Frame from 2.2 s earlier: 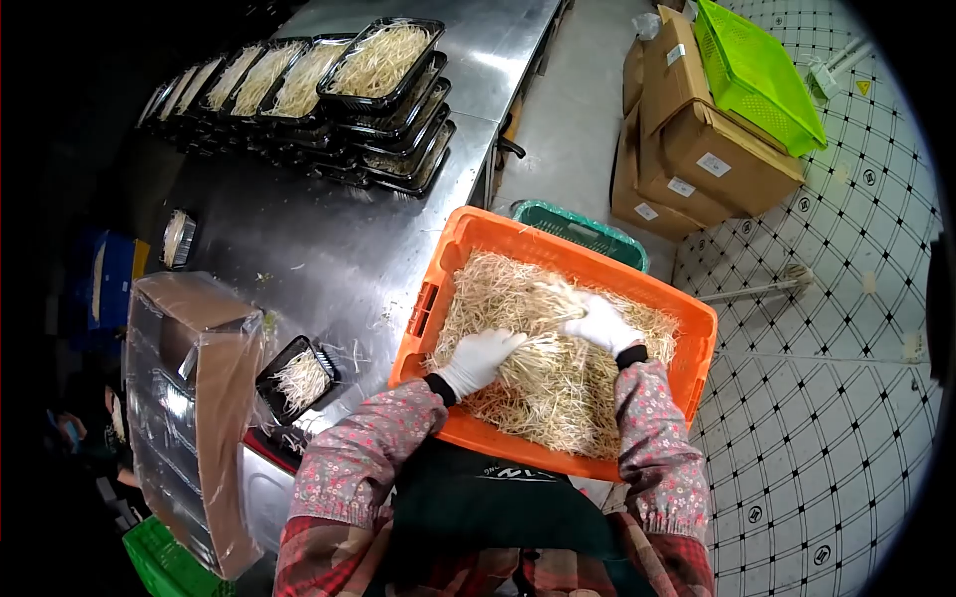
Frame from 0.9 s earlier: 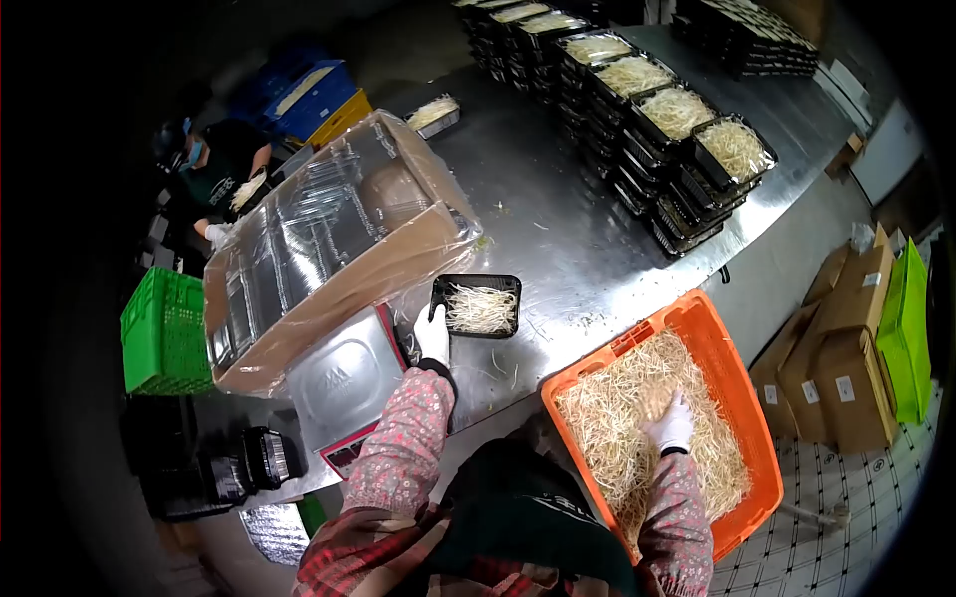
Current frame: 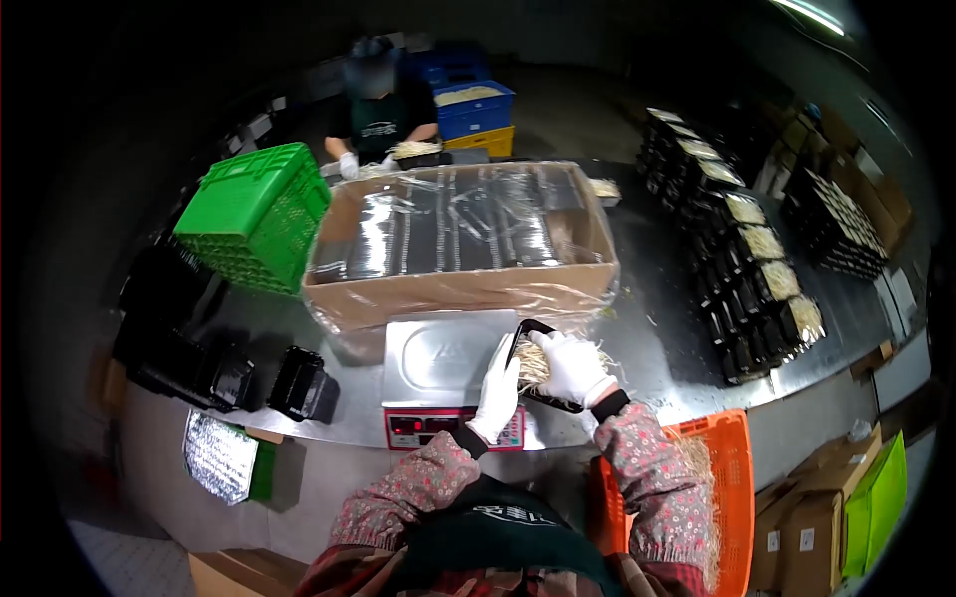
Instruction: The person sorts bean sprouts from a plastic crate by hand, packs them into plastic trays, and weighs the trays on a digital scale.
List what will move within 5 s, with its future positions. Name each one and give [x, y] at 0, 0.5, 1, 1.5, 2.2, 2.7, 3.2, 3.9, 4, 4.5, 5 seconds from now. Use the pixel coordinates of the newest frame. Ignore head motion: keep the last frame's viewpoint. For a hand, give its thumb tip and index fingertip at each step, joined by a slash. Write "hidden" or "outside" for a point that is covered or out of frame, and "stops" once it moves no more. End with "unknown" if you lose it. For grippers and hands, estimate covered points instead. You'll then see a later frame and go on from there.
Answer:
black plastic tray: [550, 367] [474, 350] [480, 344] stops
handful of bean sprouts: [538, 363] [467, 351] [479, 344] stops
handful of bean sprouts: hidden hidden hidden hidden hidden hidden hidden hidden hidden [696, 545] [740, 523]
left hand: [516, 362]/[510, 338] [457, 358]/[450, 327] [462, 356]/[447, 304] [478, 343]/[481, 317] [655, 494]/[682, 462] [670, 513]/[688, 506] [684, 550]/[710, 533] [678, 546]/[709, 528] [680, 546]/[708, 530] [678, 548]/[703, 534] [727, 529]/[734, 512]
right hand: [542, 377]/[536, 334] [458, 368]/[455, 328] [522, 312]/[536, 279] [462, 346]/[486, 316] [688, 538]/[718, 543] [690, 548]/[711, 550] [690, 547]/[711, 552] [693, 550]/[708, 555] [693, 549]/[709, 552] [688, 553]/[706, 549] [737, 530]/[747, 523]

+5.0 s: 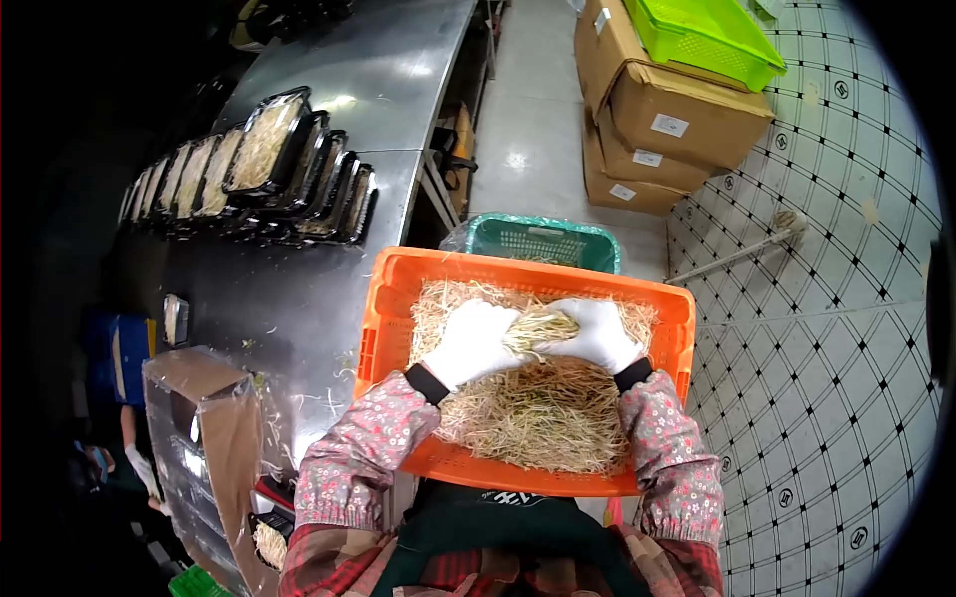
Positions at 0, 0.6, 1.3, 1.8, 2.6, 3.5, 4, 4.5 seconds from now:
handful of bean sprouts: [538, 328] hidden hidden [480, 346] [485, 343] [491, 330] [479, 327] [456, 357]
left hand: [530, 359]/[516, 330] [470, 426]/[473, 388] [470, 409]/[449, 344] [451, 385]/[447, 353] [470, 357]/[462, 342] [467, 353]/[467, 331] [434, 345]/[421, 327] [400, 423]/[403, 404]
right hand: [541, 348]/[548, 310] [510, 408]/[503, 365] [525, 382]/[510, 317] [517, 338]/[500, 312] [514, 348]/[507, 328] [527, 330]/[523, 319] [500, 335]/[494, 303] [467, 366]/[470, 327]

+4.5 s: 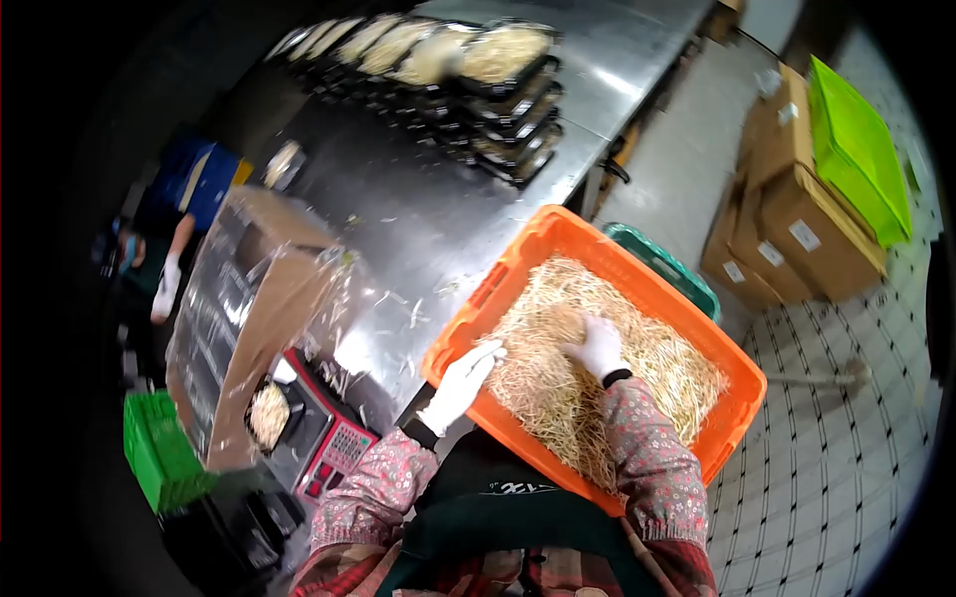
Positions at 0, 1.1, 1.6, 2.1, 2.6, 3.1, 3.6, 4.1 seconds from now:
black plastic tray: [273, 516] [273, 516] [273, 516] [273, 516] [273, 516] [271, 516] [200, 495] [287, 358]
handful of bean sprouts: [560, 331] [256, 424] [267, 417] stops
small bunch of bean sprouts: hidden hidden hidden [339, 327] [347, 329] [350, 320] [272, 304] [300, 363]
left hand: [490, 363]/[500, 347] [246, 433]/[231, 417] [258, 429]/[247, 412] [241, 446]/[233, 433] [243, 437]/[234, 421] [283, 515]/[284, 517] [216, 504]/[208, 498] [289, 406]/[285, 383]
right hand: [563, 345]/[583, 312] [264, 428]/[237, 407] [269, 399]/[261, 392] [345, 332]/[332, 317] [351, 336]/[335, 320] [360, 328]/[342, 313] [273, 330]/[258, 305] [284, 346]/[250, 314]

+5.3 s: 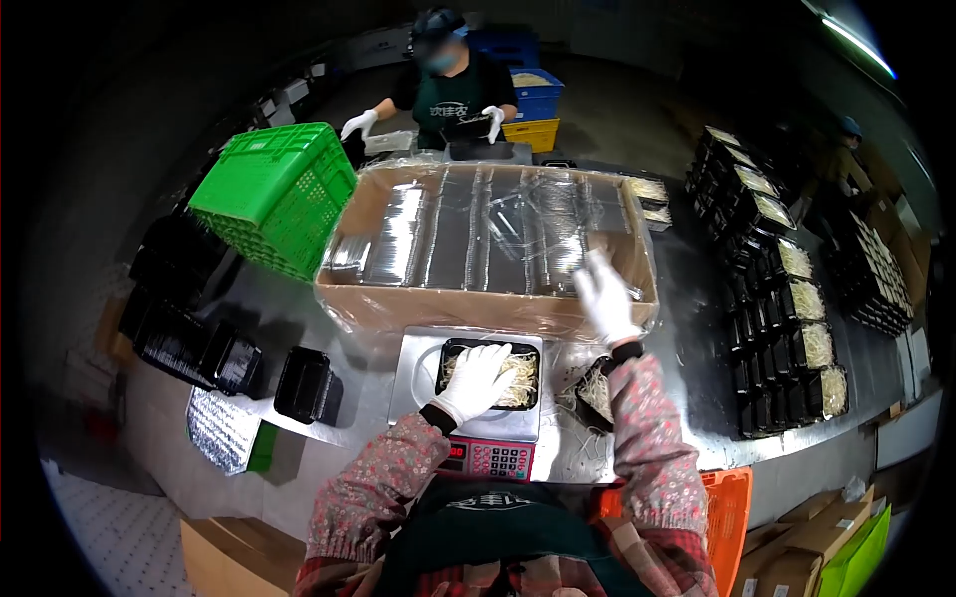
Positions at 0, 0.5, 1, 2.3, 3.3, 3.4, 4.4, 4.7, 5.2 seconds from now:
black plastic tray: [490, 375] [490, 375] [490, 375] [490, 375] [490, 375] [490, 375] [490, 375] [480, 376] [649, 374]
clear plastic lid: hidden [610, 262] [608, 262] [447, 377] [487, 373] [487, 374] [482, 373] [480, 373] [650, 371]
handful of bean sprouts: [505, 378] [505, 378] [505, 378] [505, 378] [505, 378] [505, 378] [505, 378] [477, 380] [653, 373]
left hand: [510, 376]/[507, 352] [465, 363]/[468, 346] [444, 392]/[446, 371] [390, 366]/[392, 331] [453, 346]/[454, 338] [452, 351]/[442, 333] [489, 399]/[508, 414] [481, 398]/[497, 414] [567, 431]/[575, 438]
right hand: [577, 274]/[592, 251] [621, 277]/[621, 278] [628, 263]/[627, 263] [517, 389]/[502, 362] [526, 345]/[529, 353] [527, 350]/[532, 357] [466, 353]/[475, 324] [466, 353]/[476, 332] [673, 368]/[674, 368]

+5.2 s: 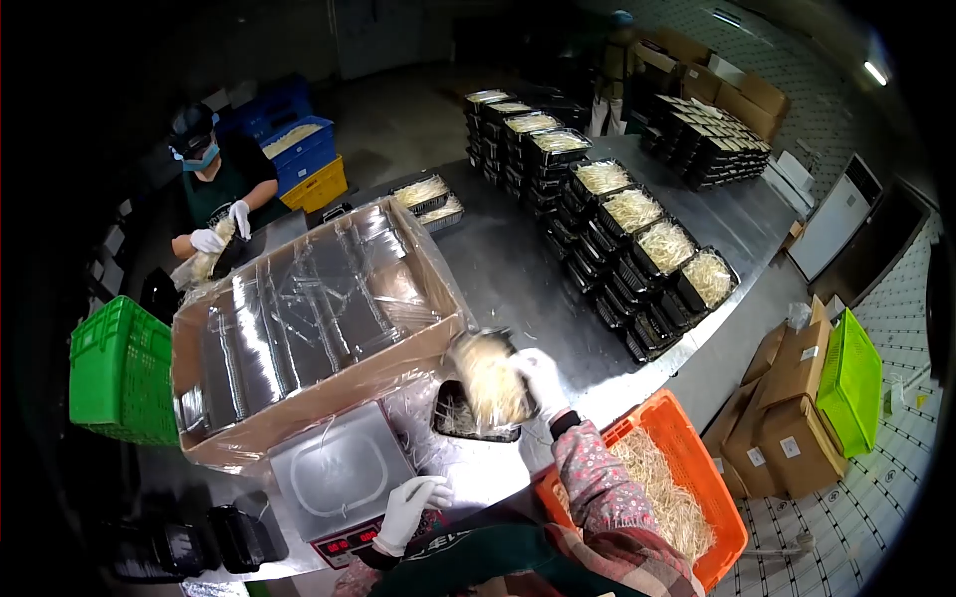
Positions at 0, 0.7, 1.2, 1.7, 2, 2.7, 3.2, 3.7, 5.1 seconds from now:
black plastic tray: [490, 379] [526, 257] stops
black plastic tray: [475, 413] [475, 413] [475, 413] [475, 413] [475, 413] [475, 413] [475, 413] [475, 413] [482, 455]
clear plastic lid: [490, 376] [526, 255] stops
handful of bean sprouts: [490, 379] [526, 255] stops
small bunch of bean sprouts: [476, 415] [476, 415] [476, 415] [476, 415] [476, 415] [476, 415] [476, 415] [476, 415] [478, 459]
handful of bean sprouts: hidden hidden hidden hidden hidden [626, 489] [659, 489] [649, 472] [634, 480]
left hand: [430, 483]/[444, 482] [427, 471]/[436, 466] [479, 481]/[488, 468] [596, 522]/[618, 481] [576, 514]/[627, 478] [607, 499]/[626, 465] [618, 500]/[638, 497] [598, 463]/[606, 449] [436, 448]/[431, 427]
right hand: [510, 361]/[513, 359] [543, 259]/[548, 271] [674, 415]/[674, 408] [667, 580]/[698, 570] [605, 545]/[651, 508] [625, 515]/[651, 477] [667, 499]/[680, 477] [645, 476]/[663, 467] [633, 502]/[658, 453]

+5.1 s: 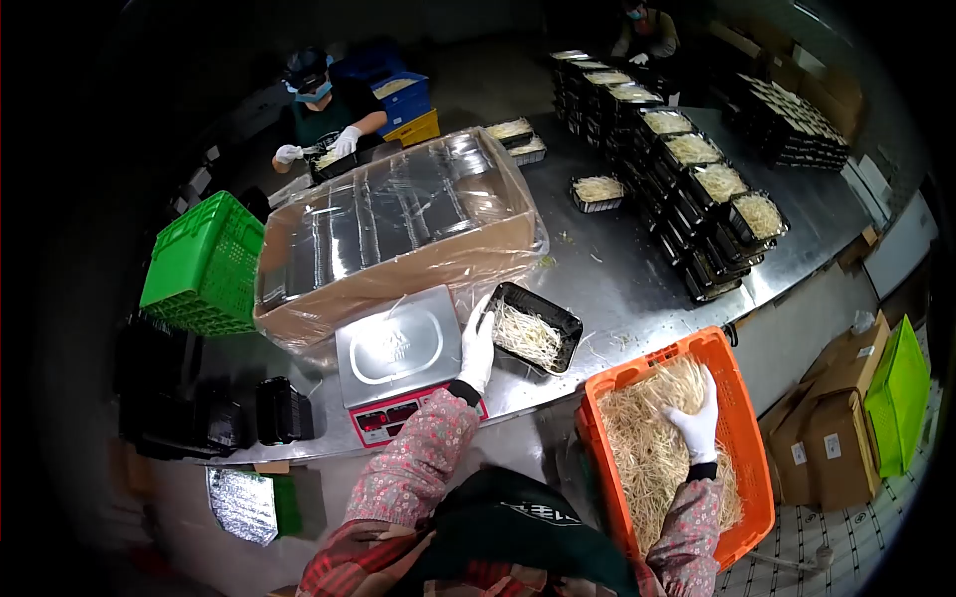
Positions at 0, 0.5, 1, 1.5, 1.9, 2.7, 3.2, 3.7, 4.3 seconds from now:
black plastic tray: [532, 330] [411, 334] [399, 334] [401, 331] [401, 331] [420, 332] stops
handful of bean sprouts: [672, 388] [391, 339] [396, 332] [398, 332] [398, 332] [427, 331] [415, 332] stops
left hand: [491, 314]/[491, 298] [385, 342]/[379, 328] [389, 341]/[381, 317] [375, 338]/[368, 316] [415, 341]/[408, 316] [417, 334]/[409, 308] [586, 406]/[609, 362] [611, 429]/[647, 397] [655, 412]/[681, 394]
right hand: [668, 410]/[699, 364] [404, 348]/[383, 311] [398, 353]/[387, 301] [422, 316]/[405, 297] [407, 345]/[413, 308] [459, 360]/[461, 352] [625, 454]/[668, 421] [644, 434]/[651, 415] [679, 403]/[694, 402]

